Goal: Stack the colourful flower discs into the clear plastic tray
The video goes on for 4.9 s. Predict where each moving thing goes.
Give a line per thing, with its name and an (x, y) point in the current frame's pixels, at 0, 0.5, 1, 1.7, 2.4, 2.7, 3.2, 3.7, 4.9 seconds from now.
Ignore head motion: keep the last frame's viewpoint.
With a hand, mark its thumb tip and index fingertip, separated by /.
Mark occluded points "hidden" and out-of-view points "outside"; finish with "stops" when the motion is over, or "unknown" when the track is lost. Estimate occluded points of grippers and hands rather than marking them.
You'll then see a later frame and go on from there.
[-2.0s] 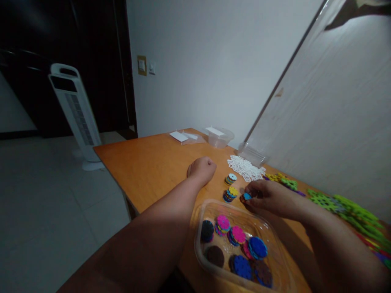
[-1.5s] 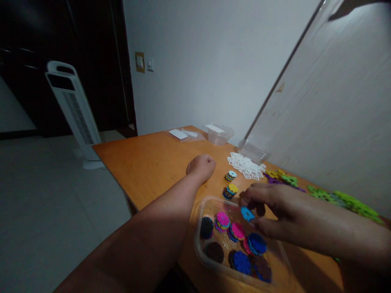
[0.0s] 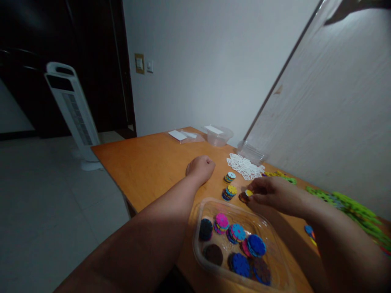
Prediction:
yellow flower disc: (249, 193) (248, 193) (228, 214) (221, 220) (221, 220) (221, 220) hidden hidden hidden
white flower disc: hidden (246, 196) (246, 196) (246, 196) (250, 191) (248, 204) (223, 220) stops
right hand: (249, 199)/(250, 199) (247, 197)/(250, 199) (240, 223)/(237, 224) (253, 188)/(253, 190) (251, 196)/(251, 196) (255, 213)/(251, 210) (240, 225)/(233, 225) (235, 227)/(220, 226) (246, 200)/(248, 201)

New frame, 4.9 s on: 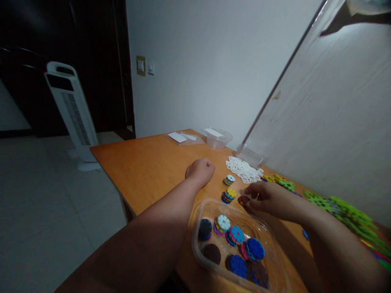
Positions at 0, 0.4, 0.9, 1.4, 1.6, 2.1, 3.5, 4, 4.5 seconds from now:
brown flower disc: (245, 199) (244, 198) (239, 201) (224, 222) stops
brown flower disc: hidden hidden hidden hidden hidden (244, 199) (206, 225) stops
brown flower disc: hidden hidden hidden hidden hidden hidden (243, 200) (245, 199) (243, 192)
right hand: (245, 203)/(247, 205) (247, 205)/(246, 207) (243, 210)/(240, 210) (236, 226)/(235, 229) (243, 209)/(239, 211) (245, 205)/(245, 204) (246, 193)/(243, 191) (243, 204)/(245, 206) (245, 201)/(241, 199)

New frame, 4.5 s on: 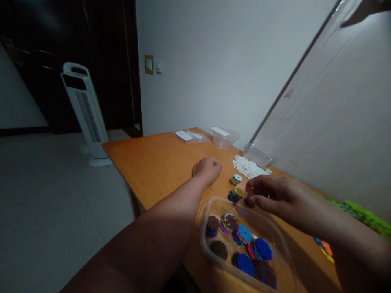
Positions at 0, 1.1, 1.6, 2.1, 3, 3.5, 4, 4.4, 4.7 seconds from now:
brown flower disc: (250, 191) (217, 249) (217, 249) (217, 249) hidden hidden hidden hidden hidden
brown flower disc: hidden (250, 200) (250, 198) (260, 194) (218, 249) stops
yellow flower disc: hidden hidden hidden (251, 200) (251, 200) (249, 200) (258, 194) (249, 227) (244, 232)
right hand: (253, 201)/(248, 198) (254, 198)/(255, 199) (252, 207)/(251, 205) (262, 205)/(260, 203) (260, 199)/(257, 199) (252, 207)/(250, 203) (257, 202)/(259, 200) (266, 235)/(260, 236) (260, 235)/(259, 237)

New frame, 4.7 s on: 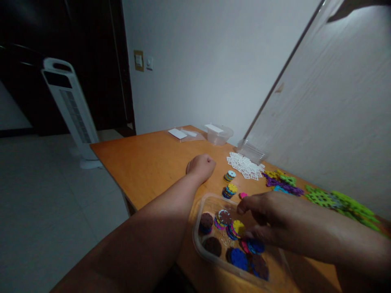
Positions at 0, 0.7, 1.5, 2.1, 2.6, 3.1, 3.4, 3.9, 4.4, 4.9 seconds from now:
pink flower disc: (243, 195) (243, 195) (249, 195) (207, 219) stops
yellow flower disc: hidden hidden (243, 197) (244, 196) (244, 195) (245, 194) (249, 191) (226, 217) stops
right hand: (253, 229)/(252, 231) (246, 201)/(248, 202) (255, 205)/(253, 204) (224, 214)/(219, 212) (249, 201)/(251, 200) (250, 200)/(252, 201) (253, 200)/(251, 197) (242, 224)/(233, 218) (250, 196)/(249, 195) (248, 200)/(248, 199)

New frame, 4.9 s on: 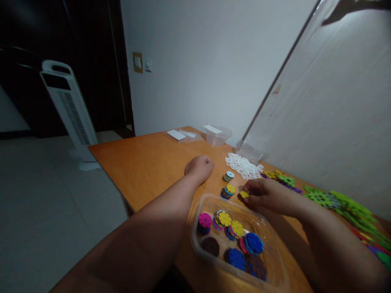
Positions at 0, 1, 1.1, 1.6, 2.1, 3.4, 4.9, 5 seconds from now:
yellow flower disc: (244, 195) (211, 247) stops
brown flower disc: hidden (242, 198) (242, 198) (242, 196) (248, 188) (205, 222) stops
right hand: (246, 200)/(247, 200) (247, 200)/(243, 199) (252, 193)/(250, 193) (246, 204)/(246, 201) (249, 195)/(251, 196) (233, 226)/(235, 223) (246, 200)/(247, 199) (249, 197)/(249, 197)

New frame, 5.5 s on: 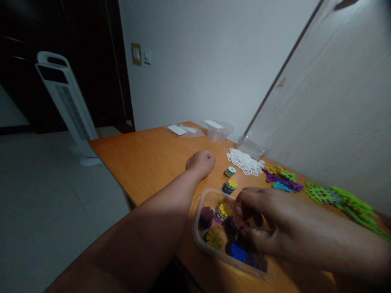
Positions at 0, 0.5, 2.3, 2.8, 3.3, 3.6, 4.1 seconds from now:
brown flower disc: (238, 222) (242, 248) (241, 267) stops
right hand: (252, 228)/(249, 231) (252, 240)/(252, 245) unknown

